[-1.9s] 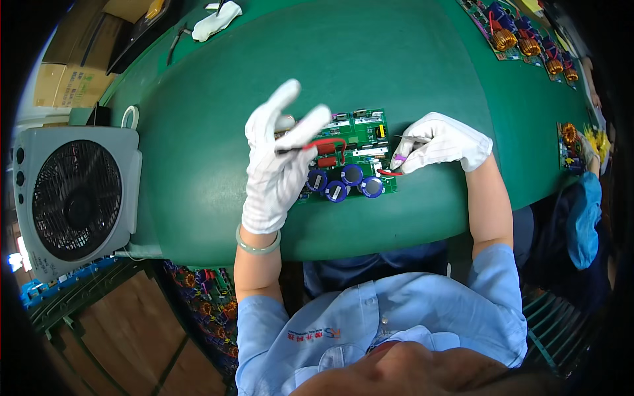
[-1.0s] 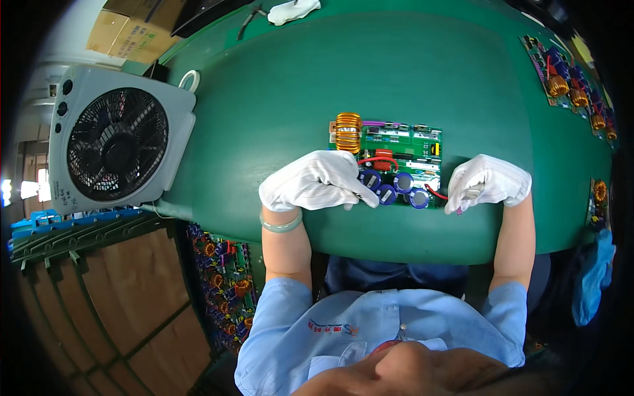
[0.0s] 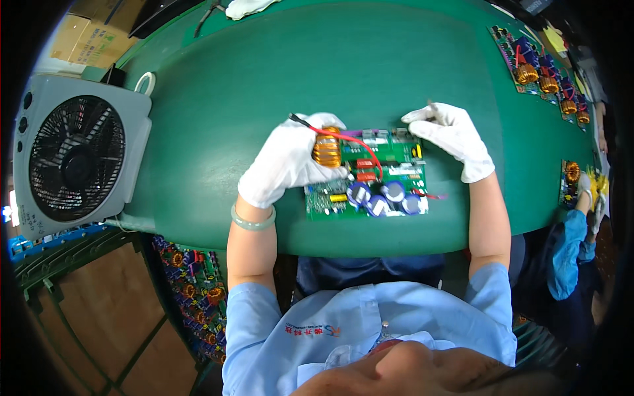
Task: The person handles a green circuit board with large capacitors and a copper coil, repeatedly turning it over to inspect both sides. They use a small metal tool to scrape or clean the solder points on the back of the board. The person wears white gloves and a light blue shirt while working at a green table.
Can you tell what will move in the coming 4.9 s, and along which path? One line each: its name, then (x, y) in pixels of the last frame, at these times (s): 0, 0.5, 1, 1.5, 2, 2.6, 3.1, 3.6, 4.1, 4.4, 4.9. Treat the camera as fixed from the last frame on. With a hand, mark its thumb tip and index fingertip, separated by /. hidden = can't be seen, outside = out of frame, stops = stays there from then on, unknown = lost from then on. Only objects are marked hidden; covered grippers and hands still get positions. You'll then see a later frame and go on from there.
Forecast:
green circuit board with capacitors and copper coil: (367, 173) (395, 211) (396, 209) (395, 208) (396, 210) (401, 210) (395, 210) (384, 205) (365, 194) (368, 191) (367, 197)
small flat metal scraper blade: (435, 111) (387, 161) (386, 152) (401, 153) (400, 158) (417, 144) (417, 148) (420, 163) (432, 159) (433, 159) (428, 168)
left hand: (340, 173)/(337, 130) (377, 205)/(371, 157) (378, 203)/(371, 148) (374, 202)/(368, 153) (371, 201)/(366, 151) (372, 201)/(364, 155) (365, 198)/(357, 155) (363, 187)/(357, 146) (353, 180)/(347, 145) stops
right hand: (409, 124)/(405, 116) (386, 180)/(402, 165) (395, 163)/(395, 159) (411, 168)/(427, 170) (409, 169)/(423, 169) (428, 166)/(437, 154) (430, 170)/(441, 163) (428, 170)/(428, 175) (430, 176)/(439, 175) (432, 172)/(446, 175) (429, 198)/(426, 186)

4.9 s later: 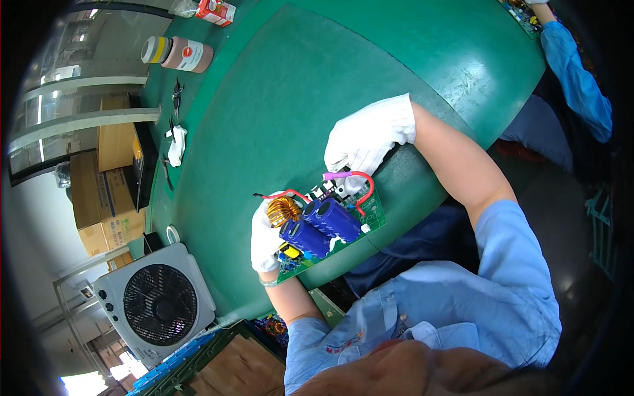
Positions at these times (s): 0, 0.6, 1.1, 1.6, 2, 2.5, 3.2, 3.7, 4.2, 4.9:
green circuit board with capacitors and copper coil: (317, 222) (305, 184) (310, 184) (310, 181) (302, 205) (297, 206) (296, 206) (299, 207) (302, 203) (282, 149)
small flat metal scraper blade: (337, 165) (294, 115) (310, 137) (314, 114) (299, 134) (291, 111) (297, 111) (301, 94) (305, 102) hidden
left hand: (299, 221)/(287, 194) (286, 203)/(255, 184) (293, 200)/(260, 180) (290, 199)/(260, 178) (271, 207)/(258, 185) (268, 207)/(257, 186) (268, 209)/(257, 187) (274, 216)/(258, 189) (273, 208)/(255, 186) (253, 197)/(251, 188)
right hand: (356, 188)/(353, 176) (310, 130)/(306, 120) (324, 137)/(320, 134) (316, 126)/(308, 123) (299, 161)/(291, 155) (294, 143)/(289, 152) (296, 134)/(288, 138) (297, 120)/(288, 125) (302, 129)/(292, 128) (313, 150)/(280, 105)

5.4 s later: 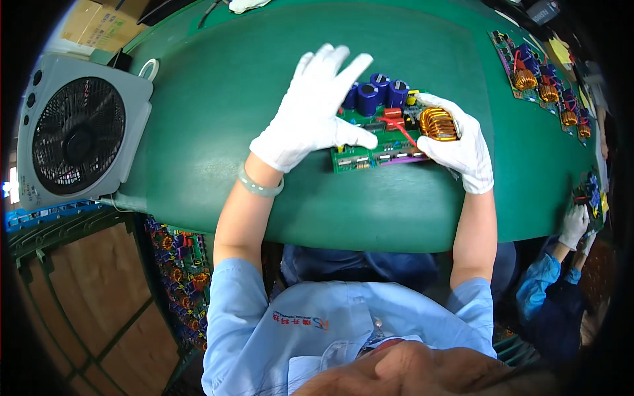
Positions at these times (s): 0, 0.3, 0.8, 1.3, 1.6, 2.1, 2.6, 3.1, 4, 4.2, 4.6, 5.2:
left hand: (373, 144)/(366, 58) (386, 145)/(376, 82) (381, 113)/(373, 78) (334, 108)/(337, 113) (332, 106)/(336, 119) (294, 92)/(302, 90) (364, 151)/(349, 79) (370, 151)/(355, 80) (409, 159)/(400, 86) (402, 149)/(399, 89) (321, 109)/(326, 80) (370, 144)/(364, 82)
right hand: (421, 141)/(422, 98) (421, 143)/(424, 107) (427, 128)/(429, 97) (425, 124)/(425, 97) (424, 122)/(427, 96) (424, 120)/(427, 96) (419, 123)/(424, 100) (413, 131)/(425, 104) (407, 141)/(423, 117) (408, 143)/(421, 114) (424, 137)/(430, 114) (424, 138)/(431, 115)

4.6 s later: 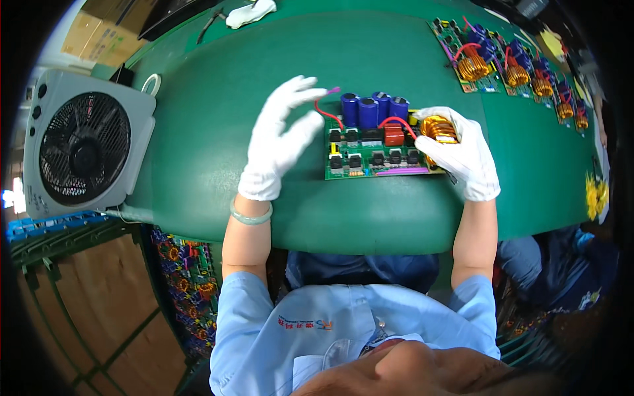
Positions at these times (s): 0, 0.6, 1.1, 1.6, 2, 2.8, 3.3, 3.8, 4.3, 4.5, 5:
green circuit board with capacitors and copper coil: (386, 141) (384, 136) (388, 138) (389, 136) (392, 138) (407, 134) (384, 149) (359, 66) (367, 5) stops
small flat metal scraper blade: hidden hidden (462, 114) (465, 113) (480, 120) (495, 115) hidden hidden hidden hidden hidden
left hand: (317, 120)/(320, 92) (365, 150)/(356, 92) (303, 97)/(314, 104) (333, 125)/(338, 131) (306, 98)/(322, 107) (265, 82)/(288, 82) (274, 83)/(291, 83) (282, 86)/(295, 88) (320, 94)/(329, 100) (325, 96)/(331, 101) (333, 114)/(335, 108)
right hand: (416, 141)/(422, 118) (417, 142)/(423, 119) (428, 134)/(429, 117) (430, 133)/(431, 115) (443, 140)/(443, 118) (464, 130)/(463, 107) (424, 189)/(441, 139) (391, 89)/(399, 53) (393, 17)/outside (399, 22)/(419, 2) (410, 84)/(409, 64)

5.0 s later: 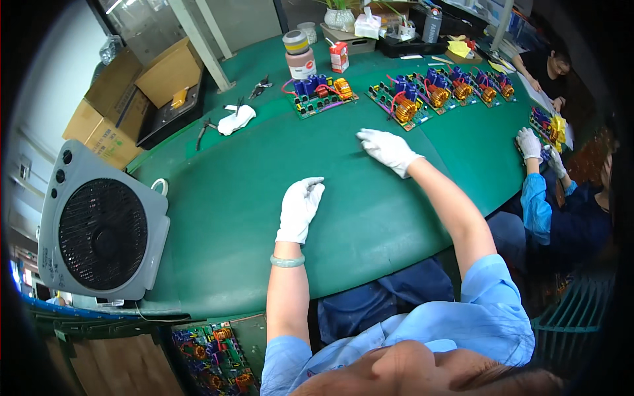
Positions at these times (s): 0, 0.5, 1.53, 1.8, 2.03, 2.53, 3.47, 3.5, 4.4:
green circuit board with capacitors and copper coil: (398, 102) (387, 111) (355, 203) (361, 204) (366, 200) (371, 191) (362, 204) (362, 205) (372, 233)
small flat metal scraper blade: hidden hidden hidden (399, 180) (399, 177) (399, 172) (412, 130) (409, 135) (354, 204)
left hand: (321, 187)/(320, 183) (316, 191)/(313, 185) (328, 190)/(329, 178) (336, 205)/(343, 196) (362, 214)/(355, 186) (358, 224)/(365, 219) (339, 212)/(328, 177) (342, 214)/(331, 177) (356, 228)/(342, 204)
right hand: (367, 146)/(361, 132) (386, 110)/(387, 112) (381, 193)/(381, 194) (391, 194)/(385, 195) (398, 195)/(392, 194) (400, 190)/(392, 198) (396, 140)/(390, 140) (392, 141)/(386, 141) (358, 219)/(369, 207)

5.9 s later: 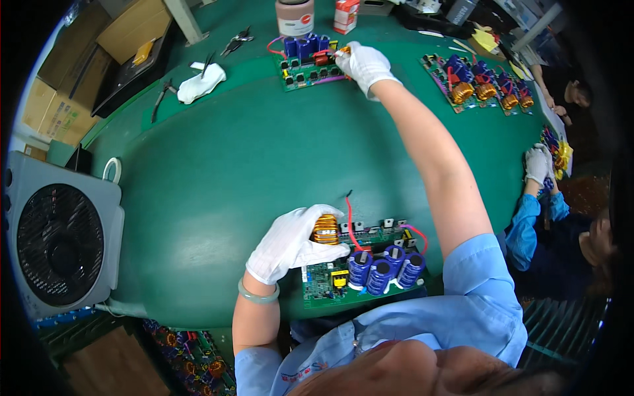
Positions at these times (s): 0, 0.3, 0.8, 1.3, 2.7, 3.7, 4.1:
green circuit board with capacitors and copper coil: (315, 62) (377, 121) (489, 163) stops
green circuit board with capacitors and copper coil: (362, 255) (353, 252) (349, 241) (352, 247) stops
small flat metal scraper blade: hidden hidden hidden (357, 191) (376, 187) hidden hidden
left hand: (346, 252)/(335, 217) (332, 244)/(326, 214) (328, 230)/(324, 198) (335, 240)/(325, 206) (333, 243)/(317, 205) (332, 235)/(318, 203) (326, 243)/(316, 206)
right hand: (338, 55)/(352, 54) (407, 115)/(413, 101) (499, 145)/(512, 130) (353, 206)/(380, 197) (379, 201)/(402, 188) (380, 199)/(391, 194) (397, 184)/(411, 185)

